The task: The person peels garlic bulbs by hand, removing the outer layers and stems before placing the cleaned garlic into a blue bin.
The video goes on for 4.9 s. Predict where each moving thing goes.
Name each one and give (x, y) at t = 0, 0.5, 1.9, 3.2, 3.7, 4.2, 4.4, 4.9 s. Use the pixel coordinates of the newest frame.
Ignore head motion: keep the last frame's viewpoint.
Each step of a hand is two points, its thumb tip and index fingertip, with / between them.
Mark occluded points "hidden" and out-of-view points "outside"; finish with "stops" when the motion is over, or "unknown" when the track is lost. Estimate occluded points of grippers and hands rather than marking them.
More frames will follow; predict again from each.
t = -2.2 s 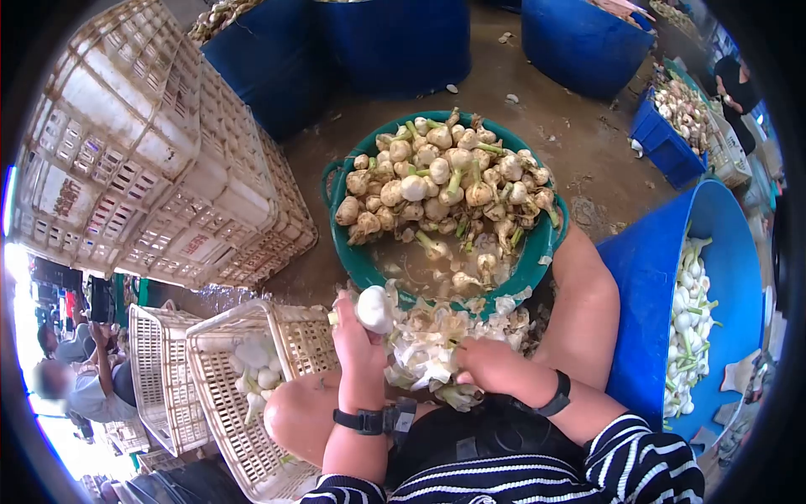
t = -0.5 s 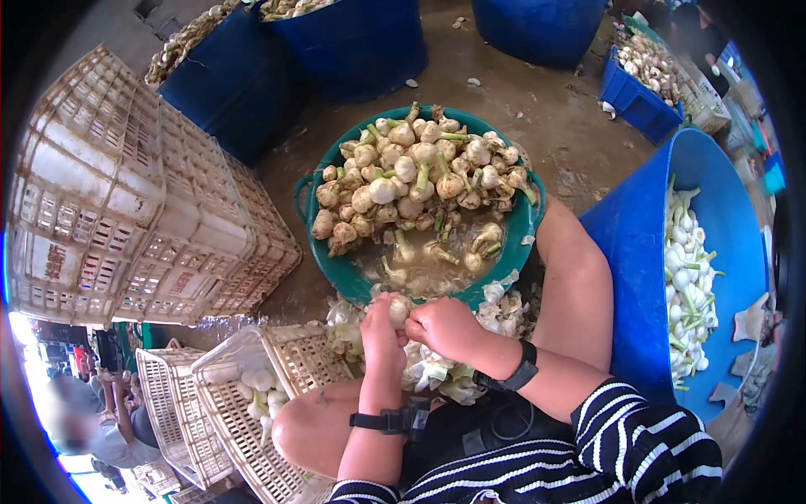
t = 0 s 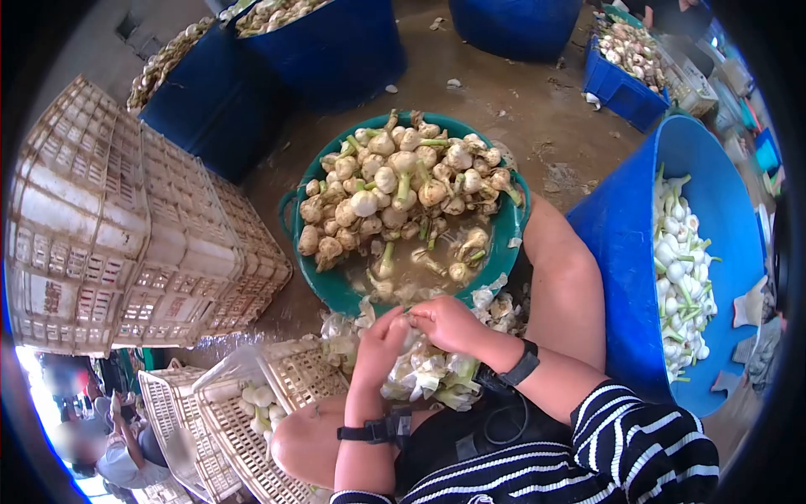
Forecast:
garlic bulb with green stem: (403, 323) (407, 317) (358, 325) (340, 320) (354, 335) (274, 384) (210, 446) hidden
garlic bulb with green stem: (458, 271) (458, 271) (458, 271) (458, 271) (458, 271) (458, 271) (428, 277) (370, 325)
left hand: (405, 326)/(396, 306) (401, 333)/(401, 320) (353, 311)/(364, 310) (331, 325)/(341, 312) (323, 330)/(334, 327) (257, 381)/(267, 365) (229, 431)/(235, 390) (362, 308)/(372, 306)
right hand: (411, 319)/(420, 323) (414, 313)/(412, 320) (385, 324)/(378, 319) (459, 329)/(447, 327) (369, 355)/(392, 343) (356, 335)/(368, 333) (435, 270)/(439, 267) (383, 335)/(398, 340)

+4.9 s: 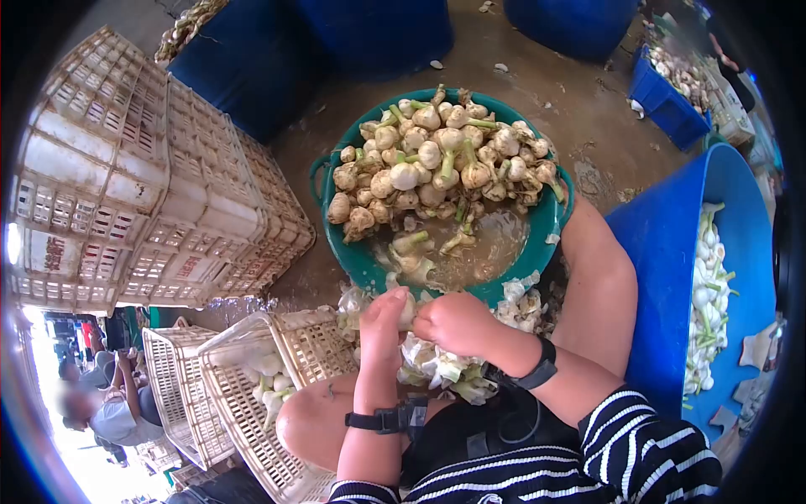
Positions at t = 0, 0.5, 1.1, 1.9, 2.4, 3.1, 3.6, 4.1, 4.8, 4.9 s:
garlic bulb with green stem: (404, 309) (417, 327) (410, 314) (351, 312) (352, 316) hidden hidden hidden hidden hidden
garlic bulb with green stem: hidden (419, 270) (419, 270) (419, 270) (419, 270) (389, 246) (393, 313) (421, 298) (356, 298) (347, 309)
left hand: (396, 288)/(406, 287) (412, 312)/(410, 292) (379, 305)/(385, 297) (346, 305)/(356, 300) (342, 309)/(352, 301) (343, 292)/(356, 290) (382, 300)/(394, 285) (413, 322)/(395, 276) (333, 302)/(350, 289) (328, 307)/(345, 297)
right hand: (416, 320)/(430, 327) (429, 314)/(431, 318) (460, 332)/(448, 333) (470, 300)/(461, 317) (442, 279)/(440, 316) (396, 249)/(410, 258) (411, 301)/(411, 320) (442, 289)/(436, 299) (492, 314)/(475, 304) (541, 269)/(525, 258)

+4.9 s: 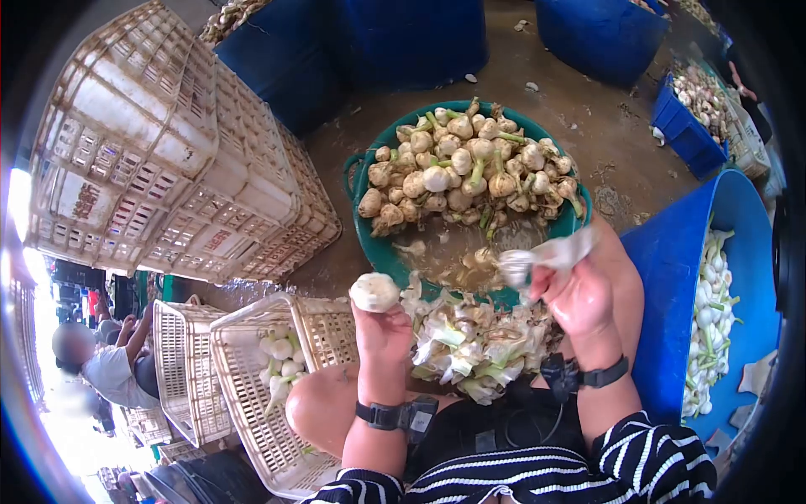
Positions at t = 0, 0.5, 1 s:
garlic bulb with green stem: (374, 292) (373, 304) (241, 362)
left hand: (356, 288)/(374, 281) (342, 290)/(362, 289) (264, 355)/(287, 321)
right hand: (559, 263)/(546, 251) (432, 312)/(443, 315) (489, 253)/(506, 250)

